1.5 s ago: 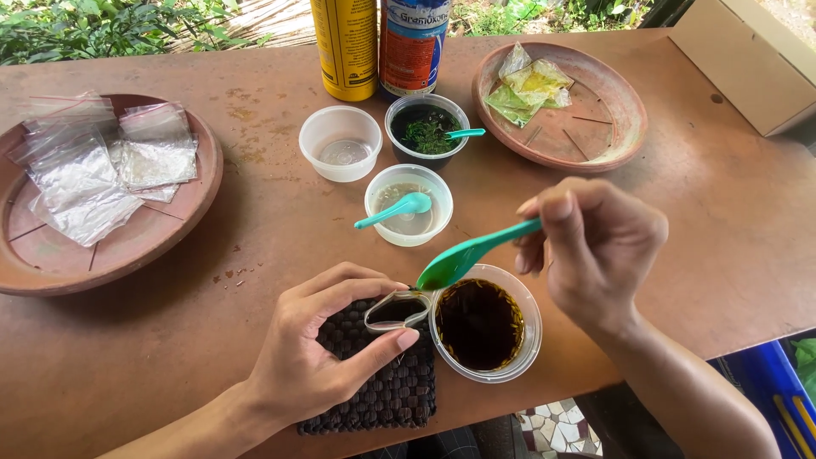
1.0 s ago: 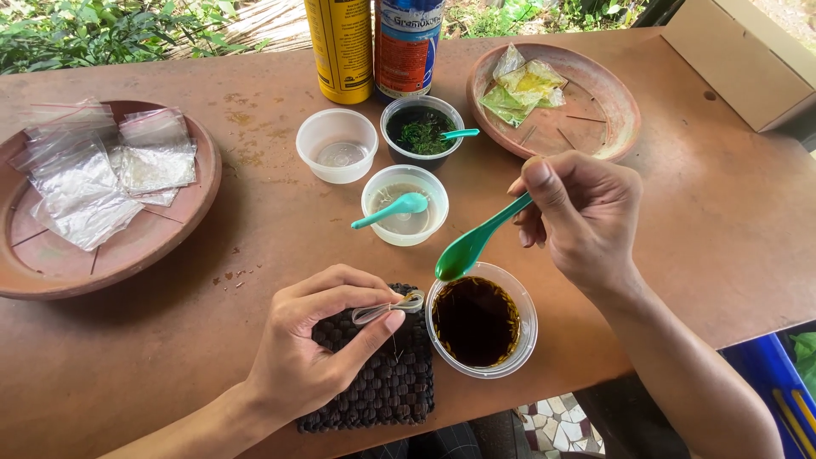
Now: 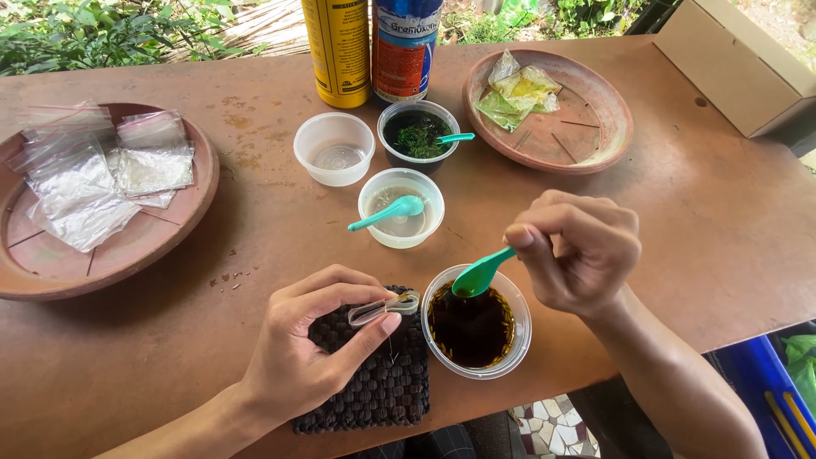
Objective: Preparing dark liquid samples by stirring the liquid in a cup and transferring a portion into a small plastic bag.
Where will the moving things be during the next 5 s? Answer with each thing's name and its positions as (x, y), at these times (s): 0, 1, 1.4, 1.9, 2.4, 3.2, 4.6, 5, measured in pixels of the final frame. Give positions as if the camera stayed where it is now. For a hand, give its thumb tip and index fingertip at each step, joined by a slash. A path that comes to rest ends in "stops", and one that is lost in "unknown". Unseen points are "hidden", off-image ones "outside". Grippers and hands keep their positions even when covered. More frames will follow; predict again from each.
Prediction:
green plastic soup spoon: (491, 265) (506, 260) (507, 254) (503, 260) (498, 262) (490, 253) (478, 270) (476, 274)
left hand: (395, 318)/(393, 305) (402, 322)/(396, 300) (402, 331)/(393, 302) (402, 334)/(394, 304) (400, 336)/(394, 307) (402, 333)/(397, 304) (404, 337)/(394, 303) (407, 341)/(395, 300)
right hand: (512, 227)/(514, 244) (548, 209)/(540, 233) (549, 193)/(543, 223) (545, 199)/(536, 227) (541, 193)/(524, 224) (525, 180)/(513, 215) (485, 205)/(487, 233) (475, 212)/(479, 236)

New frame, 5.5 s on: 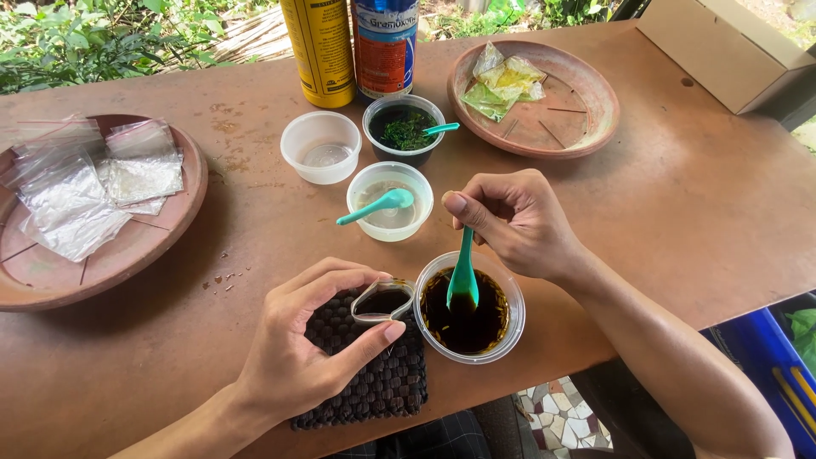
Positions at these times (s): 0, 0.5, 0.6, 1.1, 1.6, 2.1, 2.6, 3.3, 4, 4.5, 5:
green plastic soup spoon: (464, 261) (464, 266) (466, 264) (476, 240) (447, 226) (424, 239) (428, 254) (478, 195) (470, 208) (465, 211) (465, 219)
left hand: (399, 324)/(385, 284) (401, 326)/(386, 282) (402, 326)/(386, 282) (402, 324)/(387, 278) (401, 323)/(389, 280) (400, 318)/(388, 277) (399, 317)/(390, 281) (388, 304)/(388, 293) stops
right hand: (448, 201)/(458, 229) (441, 199)/(456, 233) (442, 194)/(458, 229) (464, 159)/(475, 202) (462, 146)/(467, 189) (457, 169)/(456, 206) (489, 223)/(479, 228) (535, 125)/(515, 157) (510, 137)/(498, 169) (499, 141)/(491, 173) (490, 145)/(486, 179)

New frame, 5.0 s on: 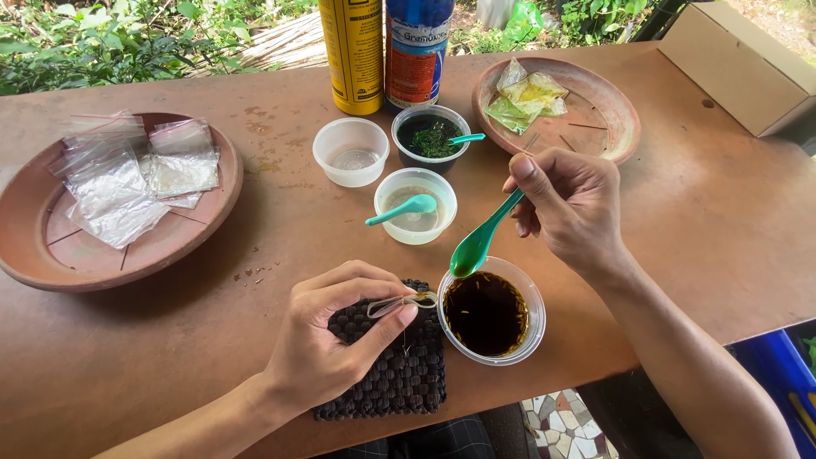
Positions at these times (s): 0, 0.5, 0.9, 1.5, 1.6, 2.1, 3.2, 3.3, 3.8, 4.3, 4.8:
green plastic soup spoon: (488, 229) (487, 236) (487, 236) (490, 236) (491, 236) (492, 255) (488, 269) (490, 270) (499, 255) (471, 237) (442, 271)
left hand: (411, 309)/(413, 299) (417, 313)/(412, 294) (420, 317)/(414, 290) (420, 319)/(414, 289) (419, 318)/(414, 288) (421, 321)/(416, 285) (421, 320)/(414, 288) (421, 320)/(415, 288) (426, 330)/(414, 281) stops
right hand: (517, 160)/(510, 192) (510, 166)/(506, 197) (510, 165)/(505, 196) (510, 165)/(507, 198) (511, 166)/(507, 198) (494, 189)/(500, 219) (473, 213)/(484, 240) (474, 208)/(486, 237) (486, 177)/(501, 218) (491, 160)/(492, 202) (490, 256)/(488, 250)

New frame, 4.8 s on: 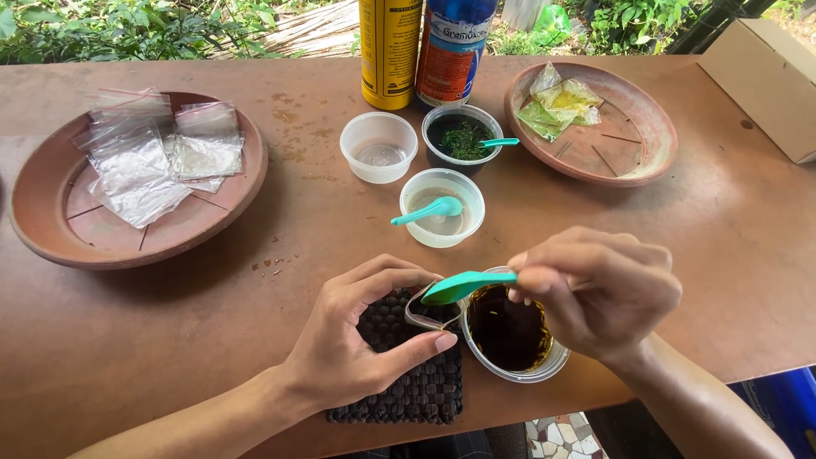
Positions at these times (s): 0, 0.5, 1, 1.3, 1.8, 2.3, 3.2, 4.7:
green plastic soup spoon: (474, 280) (526, 239) (529, 217) (526, 223) (524, 267) stops
left hand: (453, 339)/(444, 288) (449, 325)/(442, 291) (440, 315)/(440, 308) (437, 313)/(439, 310) (436, 312)/(437, 309) (437, 314)/(438, 306) (446, 330)/(439, 297) (450, 338)/(441, 287)
right hand: (529, 271)/(523, 263) (608, 182)/(576, 207) (594, 155)/(571, 188) (583, 160)/(563, 192) (549, 197)/(547, 228) (557, 201)/(555, 230) (533, 212)/(536, 236) (519, 190)/(531, 232)

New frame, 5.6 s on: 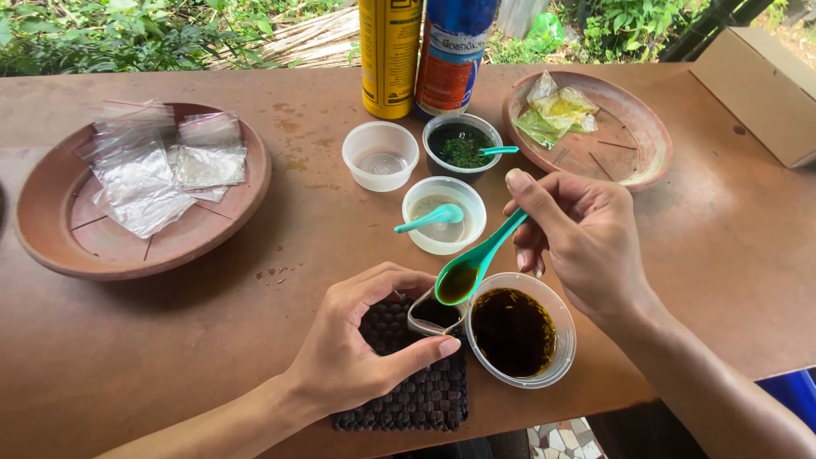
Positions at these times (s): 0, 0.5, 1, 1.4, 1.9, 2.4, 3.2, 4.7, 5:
green plastic soup spoon: (485, 252) (475, 274) (492, 273) (534, 244) (533, 272) (532, 270) (528, 273) (529, 277) (520, 267)
left hand: (455, 343)/(441, 295) (452, 340)/(437, 296) (450, 335)/(438, 298) (453, 335)/(440, 294) (448, 331)/(439, 296) (442, 320)/(440, 309) (442, 328)/(437, 301) (453, 341)/(443, 289) (454, 343)/(442, 290)
right hand: (514, 176)/(509, 218) (522, 227)/(517, 247) (562, 247)/(545, 253) (582, 170)/(564, 208) (556, 200)/(546, 235) (554, 196)/(546, 231) (547, 206)/(540, 239) (525, 195)/(530, 239) (532, 190)/(534, 235)

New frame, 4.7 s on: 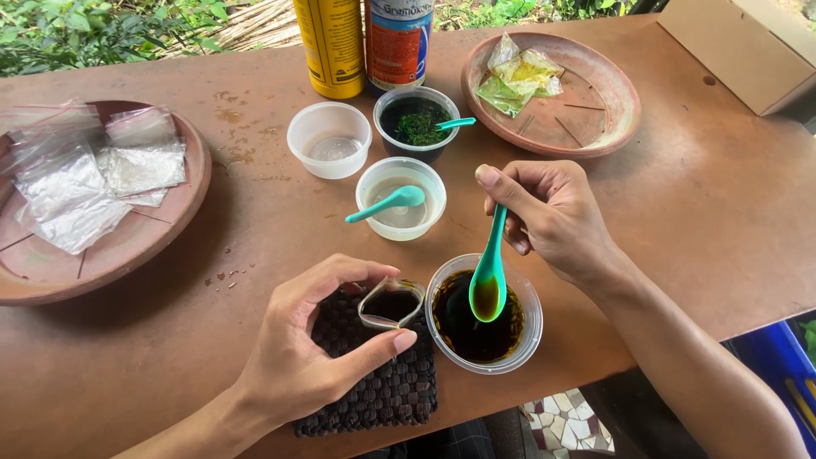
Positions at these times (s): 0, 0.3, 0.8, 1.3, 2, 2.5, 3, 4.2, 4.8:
green plastic soup spoon: (492, 258) (479, 248) (432, 239) (420, 279) (496, 221) (494, 232) (479, 269) (463, 289) (463, 289)
left hand: (411, 335)/(396, 280) (411, 338)/(395, 282) (407, 341)/(393, 286) (406, 338)/(392, 287) (396, 314)/(396, 303) (395, 309)/(395, 306) (396, 311)/(397, 300) (388, 344)/(387, 290) (360, 284)/(390, 284)
right hand: (481, 171)/(492, 217) (487, 164)/(494, 212) (468, 144)/(468, 196) (486, 291)/(495, 266) (559, 154)/(541, 187) (539, 165)/(529, 193) (491, 210)/(496, 234) (406, 344)/(408, 328) (418, 331)/(407, 327)

